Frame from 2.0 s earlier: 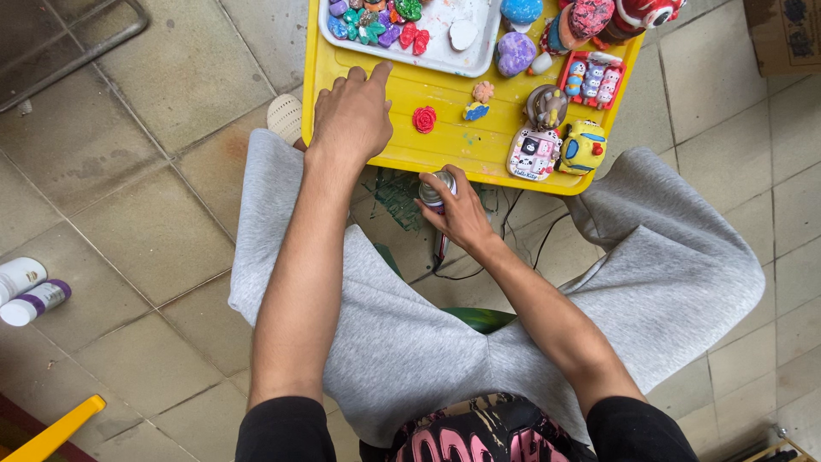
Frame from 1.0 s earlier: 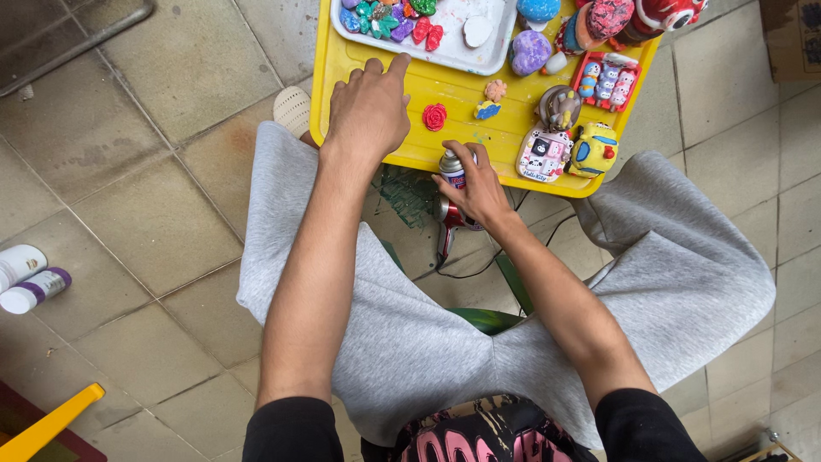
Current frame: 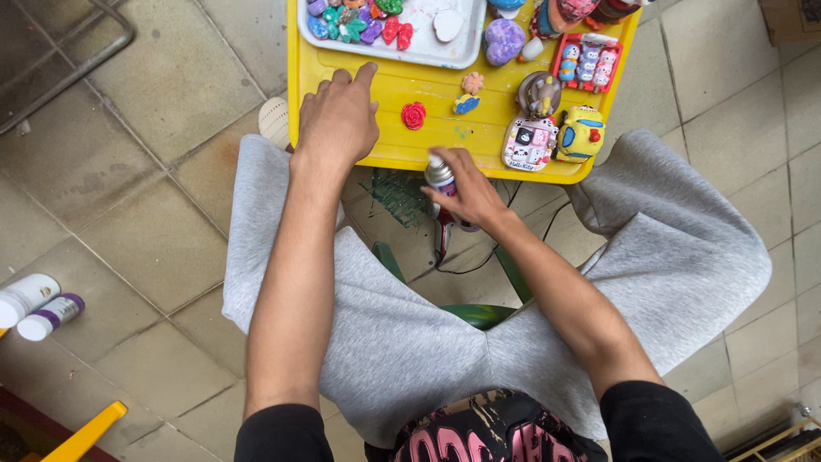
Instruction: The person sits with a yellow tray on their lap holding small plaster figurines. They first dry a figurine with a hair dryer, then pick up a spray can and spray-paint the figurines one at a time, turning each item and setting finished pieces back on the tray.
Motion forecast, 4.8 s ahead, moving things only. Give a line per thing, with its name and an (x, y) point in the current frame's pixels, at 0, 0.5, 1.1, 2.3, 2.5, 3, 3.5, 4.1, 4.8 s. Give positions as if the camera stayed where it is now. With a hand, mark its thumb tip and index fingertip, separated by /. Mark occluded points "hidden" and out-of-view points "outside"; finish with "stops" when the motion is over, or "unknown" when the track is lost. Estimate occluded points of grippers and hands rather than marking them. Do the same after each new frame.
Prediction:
spray can: (445, 186) (478, 177) (489, 192) (537, 196) (543, 184) (489, 140) (416, 122) (487, 149) (490, 126)
yellow and blue candy-shaped figurine: (466, 104) (466, 104) (466, 104) (498, 106) (499, 102) (351, 25) hidden hidden (378, 27)
red rose figurine: (413, 115) (413, 115) (413, 115) (413, 115) (413, 115) (413, 115) (373, 95) stops
left hand: (370, 108)/(367, 64) (375, 112)/(369, 73) (416, 115)/(400, 106) (521, 109)/(504, 79) (514, 104)/(509, 63) (361, 41)/(319, 8) outside (324, 15)/(334, 10) (342, 13)/(374, 10)
right hand: (424, 193)/(432, 147) (455, 172)/(487, 133) (466, 208)/(487, 156) (512, 201)/(543, 152) (515, 189)/(547, 142) (466, 157)/(490, 112) (404, 147)/(426, 98) (469, 164)/(505, 122) (463, 124)/(513, 92)

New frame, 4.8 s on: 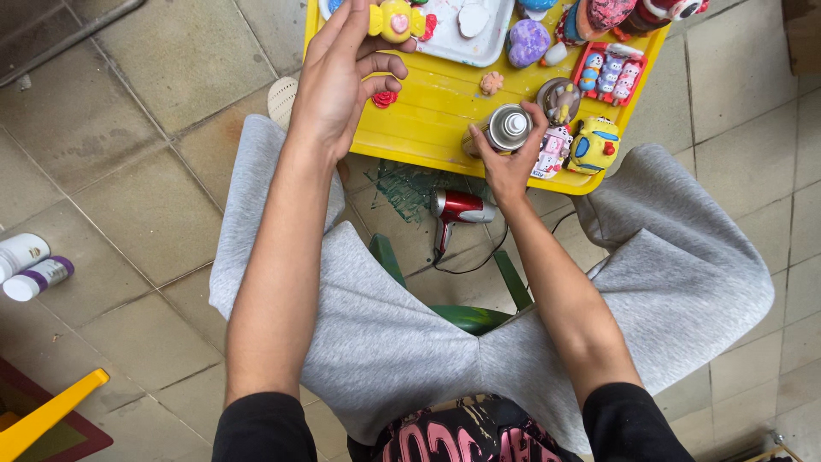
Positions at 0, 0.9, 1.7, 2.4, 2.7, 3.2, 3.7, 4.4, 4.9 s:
spray can: (500, 132) (496, 177) (536, 172) (510, 190) (499, 194) (440, 193) (431, 189) stops
yellow and blue candy-shaped figurine: (396, 22) (429, 43) (449, 66) (417, 131) (404, 137) stops
left hand: (360, 3)/(393, 3) (395, 38)/(424, 14) (419, 65)/(439, 49) (423, 124)/(415, 112) (399, 129)/(391, 115) (354, 80)/(336, 40) (375, 73)/(360, 57) (382, 102)/(374, 59) (379, 102)/(371, 58)
right hand: (473, 128)/(527, 101) (471, 172)/(514, 112) (519, 151)/(550, 92) (475, 185)/(491, 129) (469, 197)/(481, 141) (414, 180)/(432, 140) (404, 170)/(423, 131) (398, 166)/(415, 123) (402, 163)/(420, 120)

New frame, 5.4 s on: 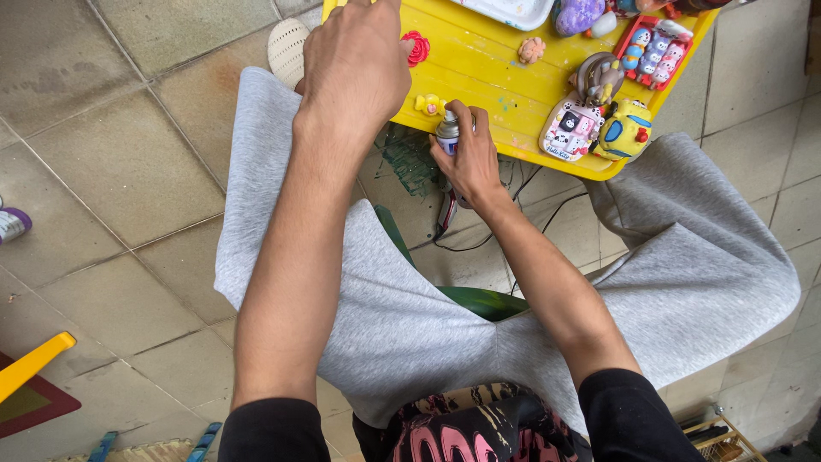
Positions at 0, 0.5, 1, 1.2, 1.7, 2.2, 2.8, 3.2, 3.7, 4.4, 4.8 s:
spray can: (452, 148) (446, 140) (455, 140) (456, 142) (459, 145) (446, 141) (437, 137) (433, 134) (440, 134) (448, 134) (448, 147)
left hand: (403, 47)/(388, 15) (414, 46)/(397, 21) (419, 44)/(402, 16) (420, 46)/(402, 15) (424, 45)/(405, 16) (427, 41)/(409, 9) (425, 37)/(406, 15) stops
right hand: (429, 138)/(448, 97) (430, 140)/(443, 97) (434, 135)/(449, 94) (435, 136)/(449, 93) (438, 143)/(451, 100) (426, 140)/(438, 96) (419, 136)/(424, 85) (416, 137)/(420, 85) (415, 129)/(421, 75) (423, 127)/(435, 77) (425, 144)/(435, 98)

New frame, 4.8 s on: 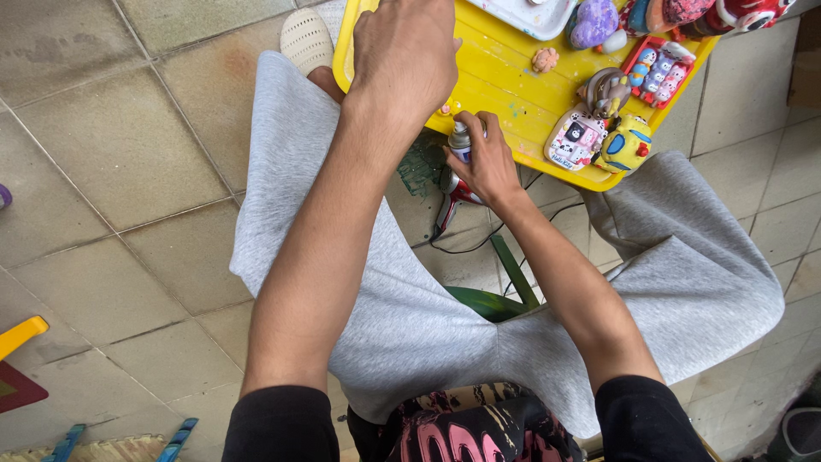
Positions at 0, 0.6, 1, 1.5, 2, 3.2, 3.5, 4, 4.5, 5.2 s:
spray can: (462, 150) (473, 151) (485, 163) (489, 170) (496, 131) (474, 103) (470, 105) (478, 117) (524, 166) (517, 218)
yellow and blue candy-shaped figurine: (446, 109) (446, 109) (446, 109) (446, 109) (446, 109) hidden hidden hidden hidden (377, 44)
left hand: (452, 41)/(437, 20) (449, 42)/(434, 14) (442, 45)/outside (443, 54)/outside (446, 51)/(433, 4) (448, 34)/(435, 15) (454, 33)/(440, 13) (431, 24)/(415, 9) (389, 40)/(389, 20) (374, 90)/(372, 79)
right hand: (439, 145)/(453, 102) (448, 139)/(471, 99) (459, 137)/(500, 91) (469, 154)/(509, 118) (469, 143)/(506, 95) (437, 117)/(477, 61) (434, 123)/(470, 64) (471, 126)/(510, 73) (522, 150)/(559, 119) (504, 212)/(543, 171)

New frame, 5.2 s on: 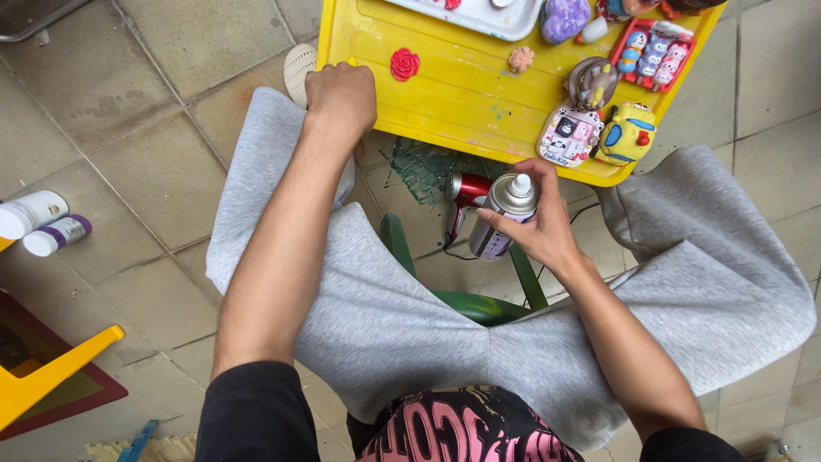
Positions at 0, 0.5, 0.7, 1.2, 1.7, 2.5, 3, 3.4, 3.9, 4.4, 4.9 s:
spray can: (503, 217) (520, 194) (520, 195) (521, 205) (516, 201) (505, 205) (472, 158) (471, 150) (467, 140) (470, 129) (476, 129)
peach flower figurine: (521, 59) (521, 59) (521, 59) (526, 66) (421, 41) (444, 95) stops
left hand: (357, 105)/(357, 95) (428, 138)/(427, 122) (497, 105)/(495, 70) (547, 60)/(536, 27) (435, 38)/(421, 9) (457, 100)/(450, 71) (389, 98)/(374, 54) (415, 70)/(393, 6) (420, 74)/outside (399, 40)/outside (407, 44)/outside
right hand: (489, 212)/(525, 167) (508, 179)/(554, 156) (512, 173)/(555, 153) (531, 169)/(558, 149) (539, 158)/(557, 139) (491, 183)/(523, 145) (450, 162)/(462, 119) (444, 139)/(461, 88) (447, 135)/(457, 87) (454, 134)/(465, 88) (456, 133)/(470, 90)

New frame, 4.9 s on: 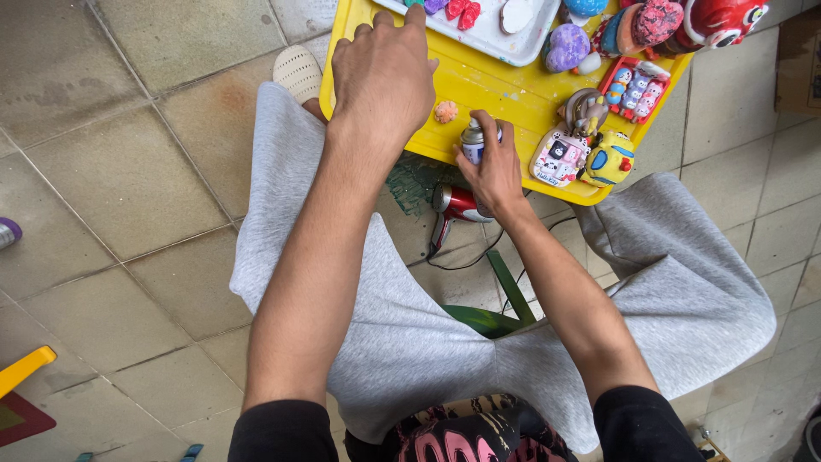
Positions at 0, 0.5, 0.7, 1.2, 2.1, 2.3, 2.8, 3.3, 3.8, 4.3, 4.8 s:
spray can: (476, 149) (481, 160) (479, 159) (468, 169) (462, 177) (455, 180) (455, 180) (472, 175) (477, 156) (475, 130) (493, 158)
left hand: (427, 65)/(409, 11) (436, 70)/(413, 15) (436, 72)/(412, 15) (439, 72)/(412, 14) (439, 67)/(413, 4) (439, 68)/(413, 5) (439, 68)/(413, 7) (439, 66)/(413, 8) (444, 61)/(416, 17) (447, 59)/(419, 20) (447, 61)/(425, 40)
right hand: (456, 151)/(473, 111) (460, 148)/(482, 109) (457, 146)/(481, 103) (446, 133)/(479, 97) (448, 139)/(486, 108) (442, 137)/(483, 111) (443, 142)/(485, 113) (454, 155)/(483, 117) (458, 155)/(478, 112) (465, 147)/(463, 99) (479, 148)/(505, 79)

